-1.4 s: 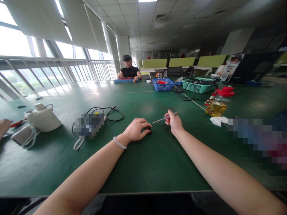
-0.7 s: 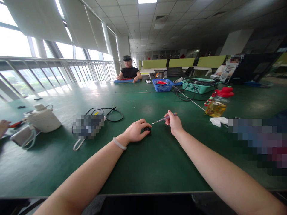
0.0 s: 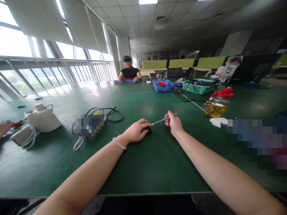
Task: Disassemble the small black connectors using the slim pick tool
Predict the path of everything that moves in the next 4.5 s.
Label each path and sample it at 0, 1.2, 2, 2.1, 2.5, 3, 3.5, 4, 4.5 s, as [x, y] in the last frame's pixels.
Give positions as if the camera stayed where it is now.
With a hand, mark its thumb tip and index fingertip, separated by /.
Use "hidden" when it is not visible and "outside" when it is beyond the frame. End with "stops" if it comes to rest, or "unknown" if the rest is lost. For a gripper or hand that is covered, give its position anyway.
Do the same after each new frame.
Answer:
small black connector: hidden hidden hidden hidden hidden hidden hidden [141, 125] [146, 129]
left hand: [151, 135]/[157, 130] [150, 132]/[156, 127] [151, 133]/[158, 132] [151, 134]/[158, 132] [151, 136]/[157, 132] [152, 135]/[155, 135] [153, 139]/[156, 138] [146, 131]/[148, 126] [155, 138]/[158, 129]

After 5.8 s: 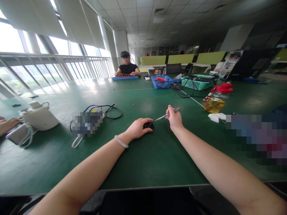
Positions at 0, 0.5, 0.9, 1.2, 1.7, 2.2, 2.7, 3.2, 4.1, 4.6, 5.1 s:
slim pick tool with clear handle: [167, 115] [168, 117] [161, 120] [159, 122] [160, 119] [160, 119] [161, 118] [162, 117] [161, 116] stops
right hand: [172, 109]/[171, 118] [173, 109]/[172, 120] [166, 114]/[163, 124] [161, 119]/[161, 127] [164, 116]/[164, 125] [163, 116]/[163, 125] [164, 114]/[164, 123] [165, 111]/[165, 119] [165, 111]/[163, 120] [163, 113]/[163, 115] [168, 109]/[171, 109]

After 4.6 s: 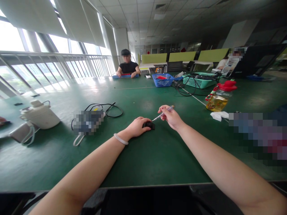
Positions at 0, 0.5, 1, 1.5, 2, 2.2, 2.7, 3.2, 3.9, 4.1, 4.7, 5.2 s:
right hand: [164, 112]/[164, 114] [170, 108]/[173, 108] [167, 110]/[170, 106] [165, 111]/[168, 103] [167, 110]/[167, 101] [167, 110]/[168, 101] [167, 110]/[169, 103] [168, 110]/[169, 105] [167, 110]/[169, 103] [167, 110]/[168, 104] [164, 112]/[166, 105] [164, 113]/[168, 103]

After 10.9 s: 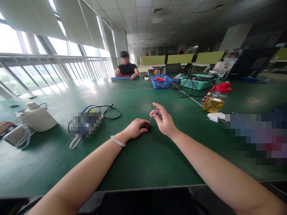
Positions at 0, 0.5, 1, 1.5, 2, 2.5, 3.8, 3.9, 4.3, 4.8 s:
right hand: [158, 120]/[156, 108] [159, 116]/[160, 105] [163, 113]/[167, 105] [162, 115]/[166, 107] [162, 117]/[164, 104] [160, 118]/[161, 105] [160, 118]/[161, 105] [160, 118]/[161, 106] [158, 119]/[158, 107] [158, 119]/[161, 108]

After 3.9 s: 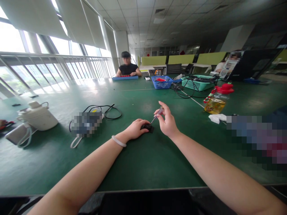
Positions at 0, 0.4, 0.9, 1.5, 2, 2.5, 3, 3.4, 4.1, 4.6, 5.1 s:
slim pick tool with clear handle: [157, 115] [156, 115] [157, 114] [155, 113] [150, 109] [149, 108] [149, 107] [149, 108] [154, 109] stops
right hand: [162, 118]/[162, 106] [160, 119]/[159, 107] [159, 119]/[162, 108] [157, 118]/[158, 109] [151, 113]/[149, 105] [150, 108]/[148, 104] [151, 104]/[147, 101] [154, 104]/[146, 104] [161, 104]/[157, 107] [162, 104]/[159, 107] [160, 107]/[157, 109]

